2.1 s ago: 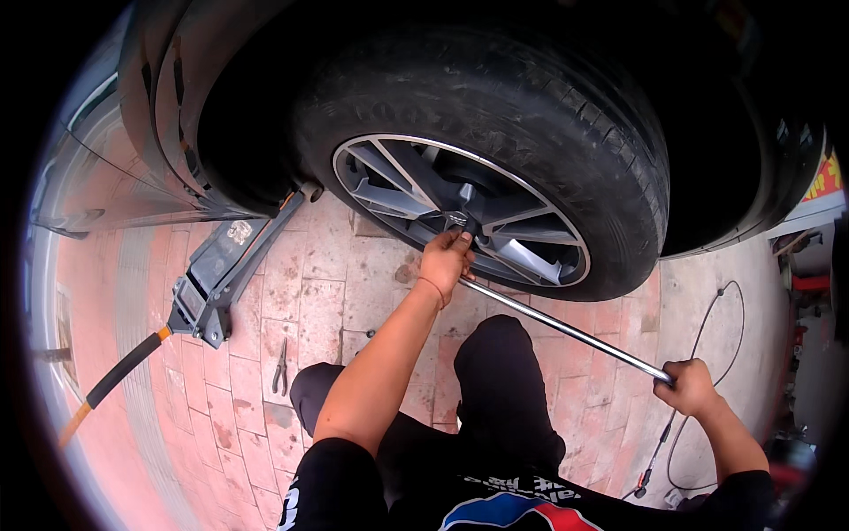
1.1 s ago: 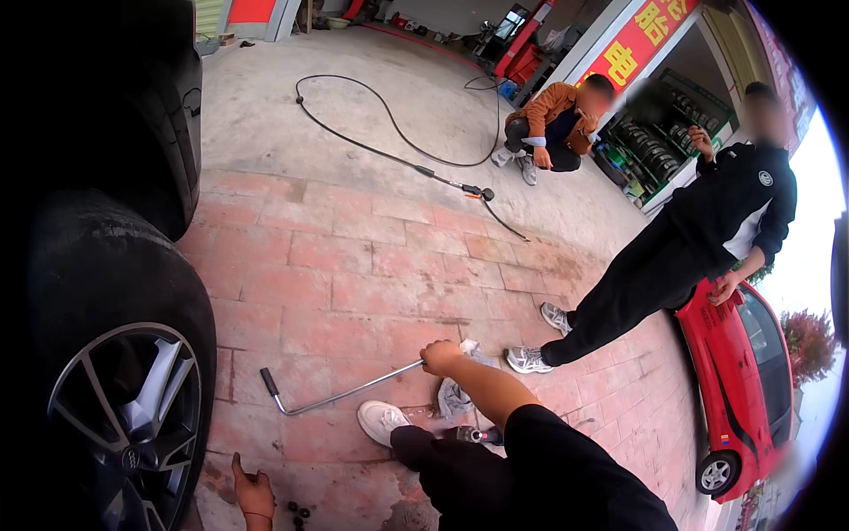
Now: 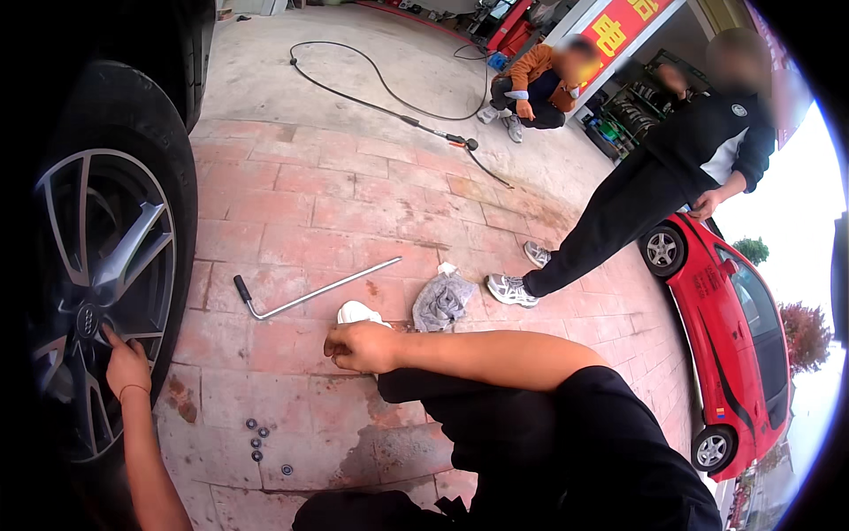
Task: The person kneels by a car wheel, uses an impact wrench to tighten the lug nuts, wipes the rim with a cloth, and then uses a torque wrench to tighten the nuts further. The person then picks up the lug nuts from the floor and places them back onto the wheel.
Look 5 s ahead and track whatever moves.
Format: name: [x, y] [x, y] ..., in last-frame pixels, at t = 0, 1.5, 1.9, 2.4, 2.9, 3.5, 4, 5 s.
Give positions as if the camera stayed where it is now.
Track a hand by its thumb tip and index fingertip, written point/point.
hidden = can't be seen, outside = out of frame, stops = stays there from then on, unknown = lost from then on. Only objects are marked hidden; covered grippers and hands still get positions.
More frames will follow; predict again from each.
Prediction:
bunch of dark lug nut caps: [259, 439] [259, 439] [263, 444] [259, 478] [308, 475] [301, 471] [226, 479] [182, 468]
left hand: [131, 342]/[105, 321] [290, 469]/[250, 451] [275, 457]/[255, 443] [246, 470]/[248, 468] [232, 488]/[212, 494] [301, 479]/[289, 464] [224, 474]/[220, 454] [188, 468]/[177, 450]
right hand: [342, 360]/[335, 351] [321, 419]/[307, 401] [278, 445]/[258, 428] [270, 476]/[252, 455] [309, 474]/[296, 458] [313, 476]/[302, 462] [244, 486]/[234, 465] [118, 342]/[122, 324]

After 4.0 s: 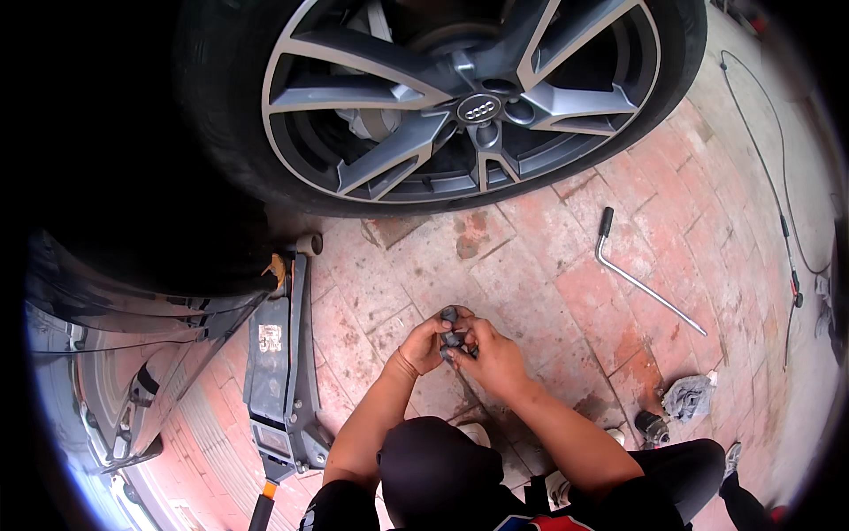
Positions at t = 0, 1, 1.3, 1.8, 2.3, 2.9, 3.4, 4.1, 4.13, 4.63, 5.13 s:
bunch of dark lug nut caps: [452, 332] [441, 287] [442, 279] [447, 270] [451, 271] [452, 270] [431, 273] [459, 270] [460, 270] [463, 251] [457, 244]
left hand: [454, 326]/[468, 309] [438, 297]/[443, 274] [440, 291]/[445, 267] [443, 288]/[449, 262] [444, 287]/[451, 262] [445, 286]/[450, 261] [428, 287]/[432, 264] [450, 283]/[455, 263] [451, 284]/[456, 264] [440, 260]/[461, 228] [432, 247]/[462, 220]
right hand: [458, 350]/[472, 331] [479, 145]/[497, 137] [482, 141]/[498, 139] [487, 141]/[506, 143] [481, 138]/[510, 136] [482, 143]/[499, 144] [483, 136]/[498, 146] [479, 144]/[494, 140] [480, 144]/[493, 141] [488, 140]/[502, 136] [482, 143]/[501, 137]

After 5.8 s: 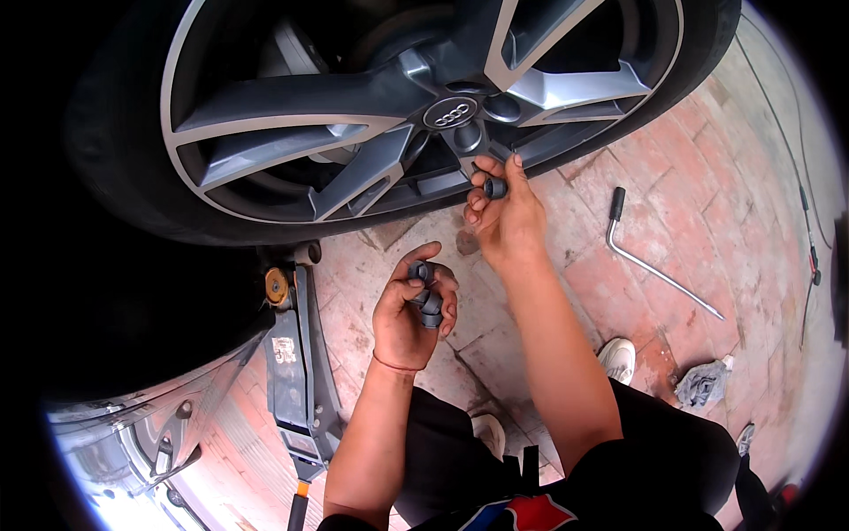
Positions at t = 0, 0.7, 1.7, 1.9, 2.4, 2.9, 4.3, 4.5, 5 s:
bunch of dark lug nut caps: [426, 295] [429, 301] [455, 312] [444, 311] [440, 305] [441, 294] [441, 281] [444, 279] [450, 267]
dark lug nut cap: [495, 187] [500, 268] [472, 138] [463, 134] [469, 134] [478, 132] [471, 137] stops
dark lug nut cap: hidden hidden hidden hidden hidden hidden [502, 106] [478, 118] [482, 100]
left hand: [414, 283]/[437, 246] [404, 287]/[435, 231] [448, 282]/[461, 268] [435, 281]/[447, 269] [436, 275]/[442, 266] [431, 260]/[443, 255] [426, 237]/[431, 244] [429, 240]/[433, 243] [436, 240]/[442, 242]
right hand: [504, 161]/[484, 162] [496, 286]/[473, 248] [464, 148]/[491, 135] [461, 142]/[477, 135] [465, 137]/[490, 131] [474, 140]/[511, 128] [504, 117]/[524, 109] [475, 126]/[499, 114] [476, 91]/[469, 106]

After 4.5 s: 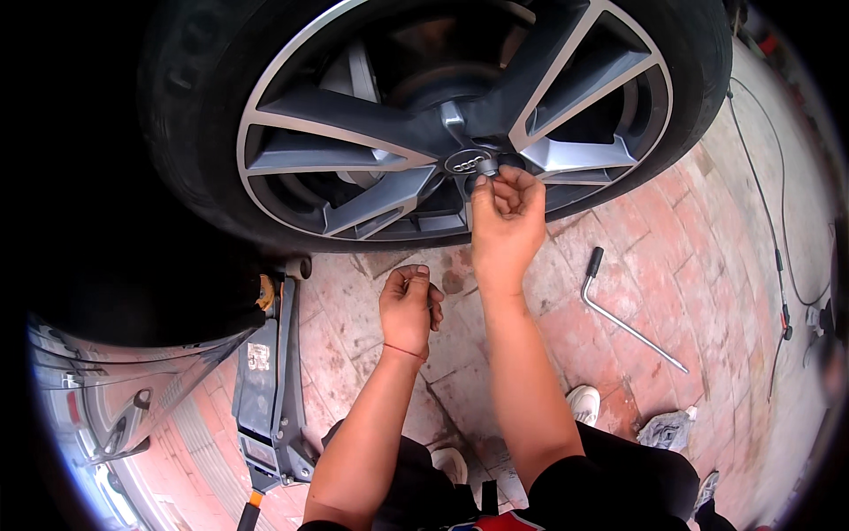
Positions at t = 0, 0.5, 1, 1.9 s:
bunch of dark lug nut caps: [431, 307] [438, 297] [444, 287] [441, 285]
dark lug nut cap: [487, 167] [492, 152] [486, 145] [500, 152]
left hand: [424, 269]/[426, 273] [429, 270]/[433, 273] [437, 263]/[442, 264] [430, 252]/[450, 247]
right hand: [484, 174]/[505, 167] [489, 144]/[480, 156] [488, 139]/[464, 148] [489, 157]/[478, 177]

